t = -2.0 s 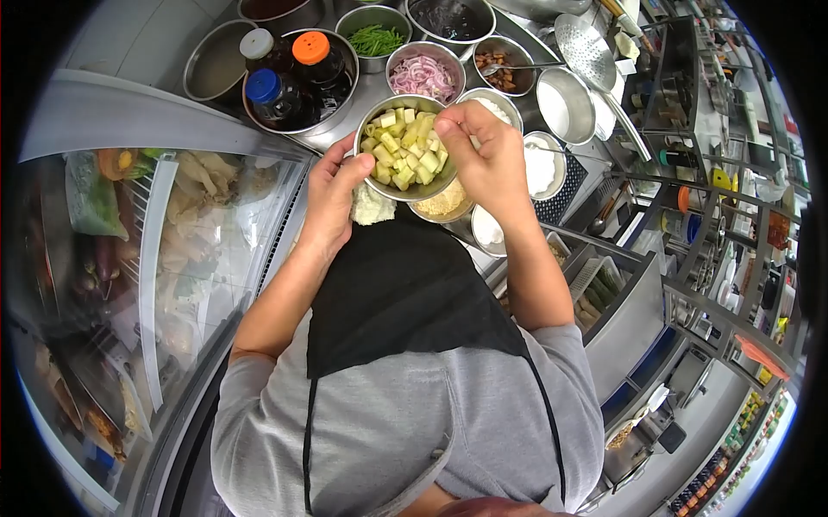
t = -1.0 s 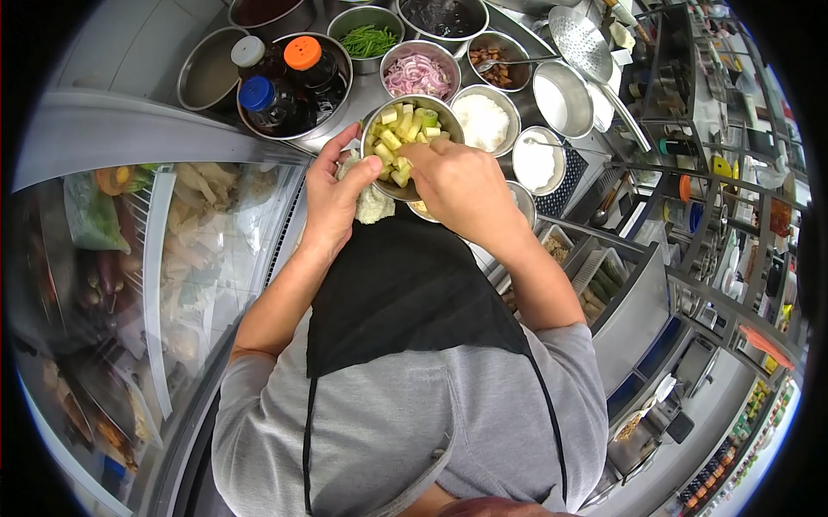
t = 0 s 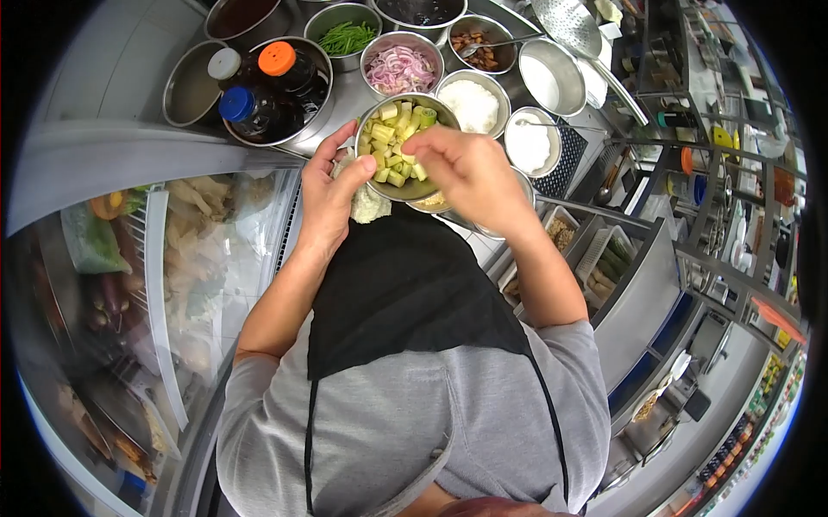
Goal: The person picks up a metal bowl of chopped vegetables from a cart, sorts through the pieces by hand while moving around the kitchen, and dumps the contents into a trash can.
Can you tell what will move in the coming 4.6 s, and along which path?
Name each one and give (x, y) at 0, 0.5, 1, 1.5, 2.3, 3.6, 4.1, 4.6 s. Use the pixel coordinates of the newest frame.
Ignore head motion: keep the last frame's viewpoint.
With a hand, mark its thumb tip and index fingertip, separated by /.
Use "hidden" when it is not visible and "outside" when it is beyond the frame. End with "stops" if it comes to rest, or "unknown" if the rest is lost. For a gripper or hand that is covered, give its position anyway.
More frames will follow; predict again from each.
metal bowl of chopped vegetables: (408, 146) (450, 168) (527, 228) (616, 285) (692, 197) (658, 48) (635, 6) outside
crumpled pale cloth: (369, 203) (384, 189) (482, 246) (599, 288) (679, 196) (668, 73) (651, 34) (652, 11)
few pale green vegetable pieces: hidden hidden (599, 272) (650, 314) hidden (666, 75) outside hidden
left hand: (373, 157)/(357, 124) (412, 164)/(415, 113) (532, 222)/(514, 166) (625, 276)/(616, 254) (695, 182)/(684, 175) (666, 45)/(647, 42) (644, 8)/(624, 4) outside
right hand: (426, 154)/(420, 158) (429, 188)/(442, 189) (606, 260)/(597, 265) (657, 304)/(656, 299) (669, 229)/(670, 225) (660, 64)/(661, 63) outside unknown

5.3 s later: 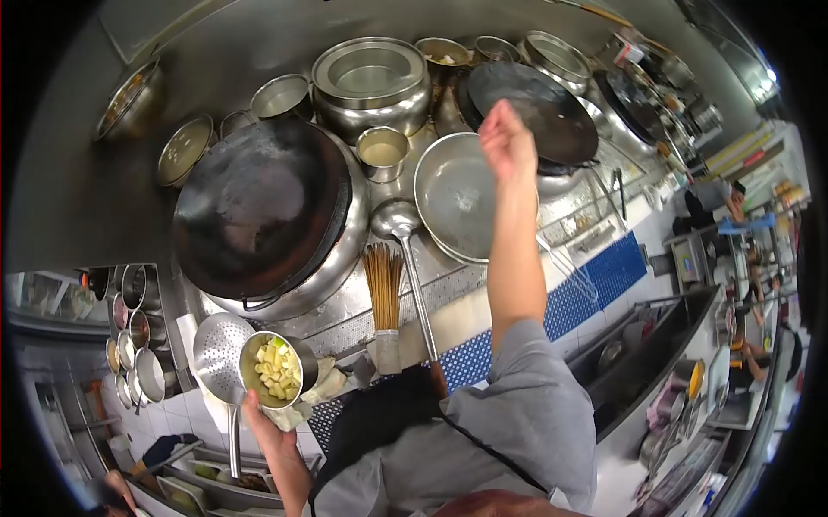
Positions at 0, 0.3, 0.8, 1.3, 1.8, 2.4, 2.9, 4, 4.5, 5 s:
metal bowl of chopped vegetables: (276, 370) (256, 376) (240, 407) (248, 430) (282, 438) (427, 432) (479, 434) (336, 436) (266, 434) (236, 424)
crumpled pale cloth: (290, 415) (267, 419) (249, 445) (249, 461) (268, 466) (400, 467) (491, 446) (485, 486) hidden hidden
left hand: (247, 390)/(261, 369) (228, 395)/(244, 374) (215, 424)/(228, 402) (228, 442)/(233, 416) (258, 450)/(272, 420) (402, 452)/(416, 425) (466, 444)/(473, 426) (318, 462)/(319, 417) (254, 453)/(252, 419) (220, 440)/(229, 416)
right hand: (506, 104)/(502, 106) (390, 298)/(380, 286) (332, 361)/(325, 345) (251, 436)/(250, 398) (290, 449)/(294, 409) (401, 474)/(416, 452) (494, 448)/(499, 439) (460, 415)/(455, 425) (252, 440)/(247, 433) (226, 423)/(220, 413)

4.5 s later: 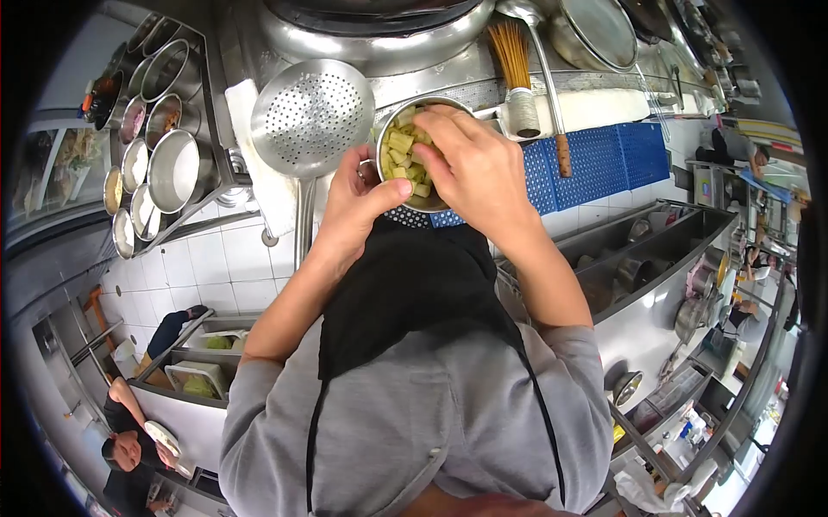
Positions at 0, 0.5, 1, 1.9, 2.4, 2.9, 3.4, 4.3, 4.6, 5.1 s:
metal bowl of chopped vegetables: (427, 154) (356, 157) (356, 151) (376, 170) (365, 167) (362, 168) (353, 164) (360, 166) (367, 166) (366, 161)
small handful of pale green vegetable chunks: hidden (361, 126) (362, 141) (364, 167) (409, 170) (359, 159) (317, 152) hidden hidden hidden
left hand: (409, 183)/(386, 148) (326, 184)/(326, 164) (334, 183)/(321, 159) (353, 197)/(339, 171) (339, 195)/(339, 170) (338, 198)/(330, 170) (326, 192)/(321, 164) (335, 196)/(326, 168) (344, 196)/(329, 165) (346, 194)/(328, 160)
right hand: (428, 144)/(426, 125) (374, 123)/(360, 110) (321, 156)/(336, 139) (362, 177)/(367, 158) (396, 138)/(381, 137) (339, 172)/(348, 163) (322, 149)/(328, 152) (342, 187)/(337, 177) (352, 151)/(359, 148) (344, 145)/(353, 144)

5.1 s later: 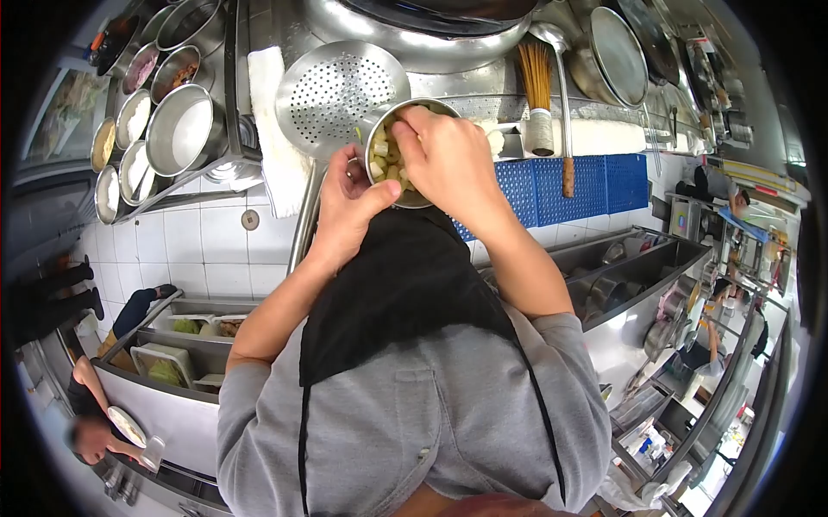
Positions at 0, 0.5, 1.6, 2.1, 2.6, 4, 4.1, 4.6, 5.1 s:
metal bowl of chopped vegetables: (417, 153) (418, 154) (430, 92) (479, 66) (515, 91) (609, 217) (608, 216) (641, 205) (644, 198)
small handful of pale green vegetable chunks: hidden (400, 145) (701, 91) hidden hidden hidden hidden hidden hidden
left hand: (396, 182)/(370, 144) (398, 183)/(376, 148) (425, 110)/(401, 90) (504, 74)/(452, 69) (516, 74)/(496, 74) (621, 210)/(590, 200) (622, 207)/(591, 199) (650, 195)/(627, 188) (648, 190)/(630, 167)
right hand: (404, 132)/(408, 133) (384, 149)/(390, 143) (712, 94)/(712, 83) (700, 7)/(695, 4) (603, 109)/(604, 104) (624, 289)/(629, 287) (623, 290)/(627, 288) (630, 282)/(632, 284) (661, 232)/(660, 228)

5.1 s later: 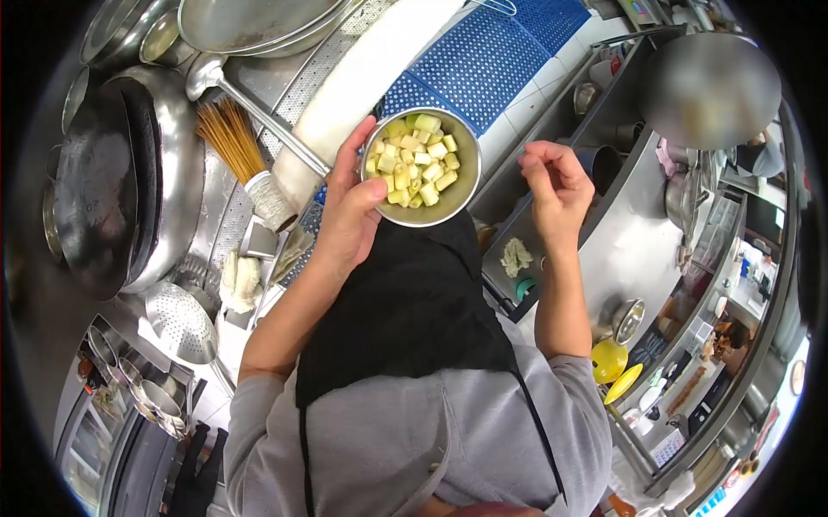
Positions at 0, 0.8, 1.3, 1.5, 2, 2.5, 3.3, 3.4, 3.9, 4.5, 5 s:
metal bowl of chopped vegetables: (420, 165) (420, 214) (442, 235) (446, 232) (433, 215) (452, 234) (554, 126) (557, 124) (551, 112) (600, 40) (648, 11)
left hand: (385, 180)/(374, 124) (378, 214)/(386, 174) (405, 236)/(412, 193) (412, 230)/(415, 184) (396, 211)/(408, 170) (424, 237)/(423, 184) (555, 120)/(527, 106) (558, 117)/(530, 106) (552, 108)/(531, 104) (592, 24)/(571, 23) (648, 2)/outside
right hand: (531, 155)/(528, 148) (426, 215)/(412, 198) (419, 254)/(411, 215) (424, 236)/(419, 210) (464, 233)/(446, 223) (428, 255)/(428, 213) (536, 140)/(534, 125) (539, 138)/(536, 124) (535, 130)/(537, 123) (621, 42)/(617, 29) (681, 25)/(679, 24)

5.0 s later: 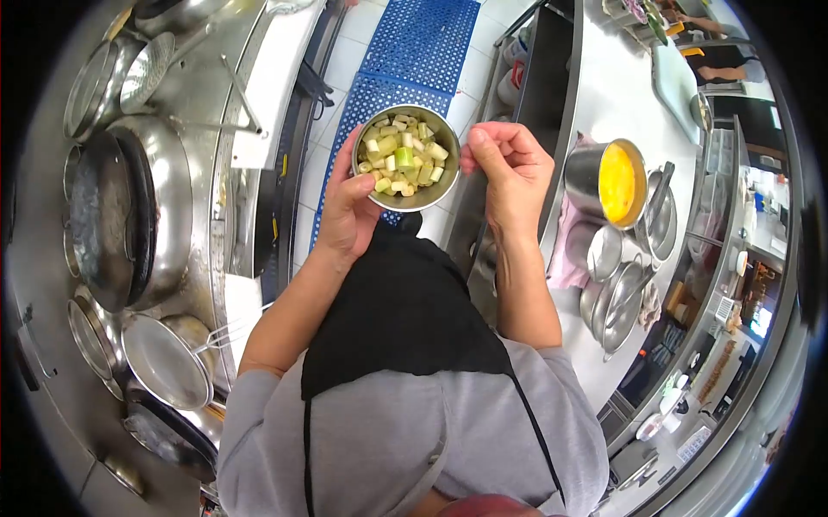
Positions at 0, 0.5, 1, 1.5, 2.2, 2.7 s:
metal bowl of chopped vegetables: (406, 158) outside hidden outside outside outside
left hand: (372, 179)/(367, 130) outside unknown
right hand: (477, 133)/(475, 130) (491, 17)/(488, 14) outside outside outside outside

